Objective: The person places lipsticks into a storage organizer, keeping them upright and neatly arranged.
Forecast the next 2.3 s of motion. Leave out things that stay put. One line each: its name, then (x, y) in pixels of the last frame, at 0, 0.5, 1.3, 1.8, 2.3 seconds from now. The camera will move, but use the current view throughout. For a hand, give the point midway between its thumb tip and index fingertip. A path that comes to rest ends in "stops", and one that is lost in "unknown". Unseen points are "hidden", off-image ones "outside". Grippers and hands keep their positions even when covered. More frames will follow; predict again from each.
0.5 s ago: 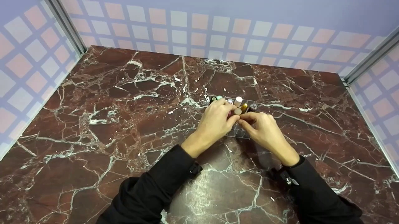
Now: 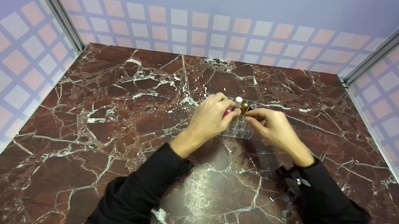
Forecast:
left hand: (233, 107) (191, 79) (151, 78) (154, 86) (155, 93)
right hand: (244, 115) (286, 99) (304, 93) (290, 102) (284, 108)

